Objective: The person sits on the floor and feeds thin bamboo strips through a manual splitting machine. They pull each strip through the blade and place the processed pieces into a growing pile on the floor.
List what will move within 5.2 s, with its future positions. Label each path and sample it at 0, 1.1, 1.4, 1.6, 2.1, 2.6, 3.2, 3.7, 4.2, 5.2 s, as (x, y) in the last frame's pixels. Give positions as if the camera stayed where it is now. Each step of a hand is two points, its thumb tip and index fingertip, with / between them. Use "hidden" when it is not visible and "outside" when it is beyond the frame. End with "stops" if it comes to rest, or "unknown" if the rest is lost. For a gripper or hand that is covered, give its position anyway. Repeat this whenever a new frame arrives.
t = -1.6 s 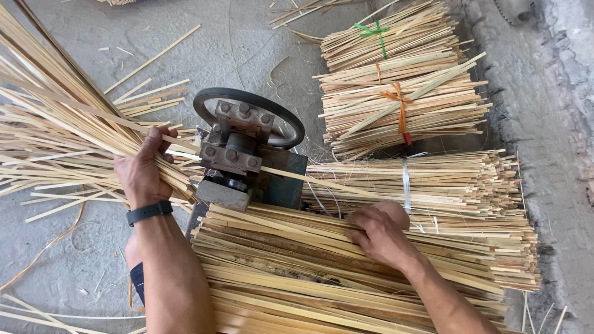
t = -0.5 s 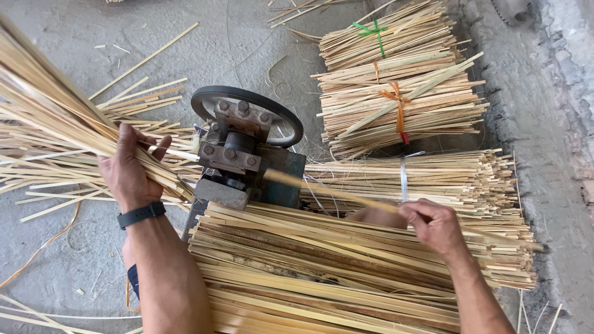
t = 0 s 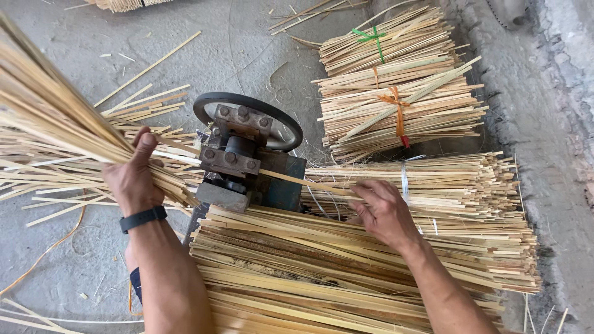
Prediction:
bunch of split bamboo strips: (70, 116) outside outside outside outside outside outside outside outside hidden
large untied bundle of bamboo strips: (334, 276) (334, 276) (334, 276) (334, 276) (334, 276) (334, 276) (334, 282) (347, 298) (364, 288) (349, 271)
left hand: (148, 133)/(122, 130) outside outside outside outside (90, 248)/(29, 241) (179, 188)/(142, 175) (196, 260)/(216, 248) (192, 246)/(204, 234) (164, 134)/(165, 128)
right hand: (352, 205)/(352, 193) (339, 230)/(340, 220) (341, 229)/(341, 224) (342, 228)/(343, 220) (341, 225)/(343, 219) (342, 244)/(339, 236) (338, 235)/(349, 225) (344, 271)/(338, 257) (348, 221)/(345, 217) (334, 197)/(336, 181)

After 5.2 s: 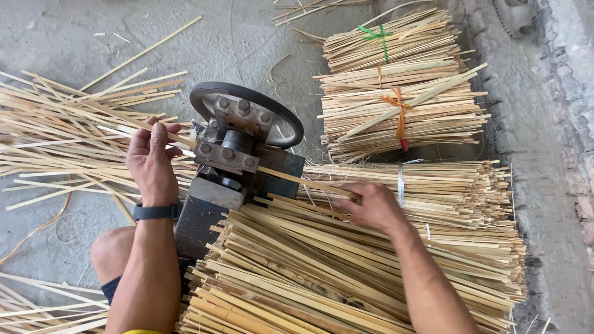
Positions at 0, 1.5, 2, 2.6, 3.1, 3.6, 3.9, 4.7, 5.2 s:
bunch of split bamboo strips: hidden (109, 117) (99, 127) (120, 118) (103, 132) (116, 101) (115, 98) (103, 103) (107, 101)
thin bamboo strip: hidden hidden (378, 205) (182, 140) hidden hidden hidden hidden hidden
thin bamboo strip: hidden hidden hidden hidden (391, 214) (260, 162) (106, 106) hidden hidden
thin bamboo strip: hidden hidden hidden hidden hidden hidden hidden (288, 177) (158, 129)
left hand: (157, 126)/(159, 120) (136, 119)/(153, 118) (94, 122)/(115, 120) (139, 116)/(155, 122) (101, 124)/(124, 125) (146, 117)/(157, 125) (145, 117)/(157, 119) (138, 117)/(145, 123) (141, 116)/(153, 123)
right hand: (333, 202)/(336, 185) (353, 219)/(349, 218) (349, 202)/(344, 197) (352, 228)/(351, 226) (345, 202)/(341, 198) (347, 222)/(344, 219) (357, 224)/(356, 221) (327, 207)/(322, 200) (357, 230)/(356, 229)

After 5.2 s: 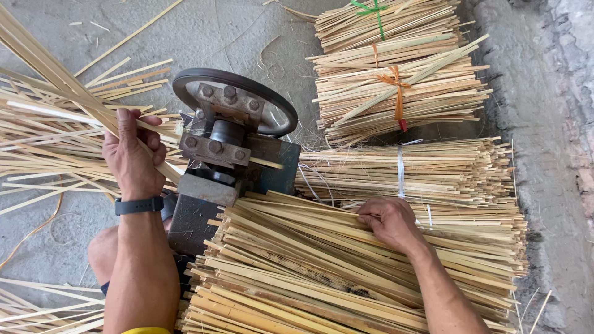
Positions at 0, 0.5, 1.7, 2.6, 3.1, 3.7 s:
bunch of split bamboo strips: (79, 95) (76, 124) (60, 127) (59, 102) (54, 102) (65, 93)
thin bamboo strip: hidden hidden hidden (377, 208) (280, 169) (44, 105)
left hand: (119, 110)/(134, 116) (82, 118)/(108, 121) (70, 121)/(96, 122) (104, 113)/(115, 118) (112, 113)/(110, 120) (121, 112)/(128, 119)
right hand: (359, 218)/(357, 216) (381, 194)/(381, 194) (353, 190)/(351, 186) (384, 214)/(378, 211) (349, 192)/(347, 186) (372, 218)/(367, 207)

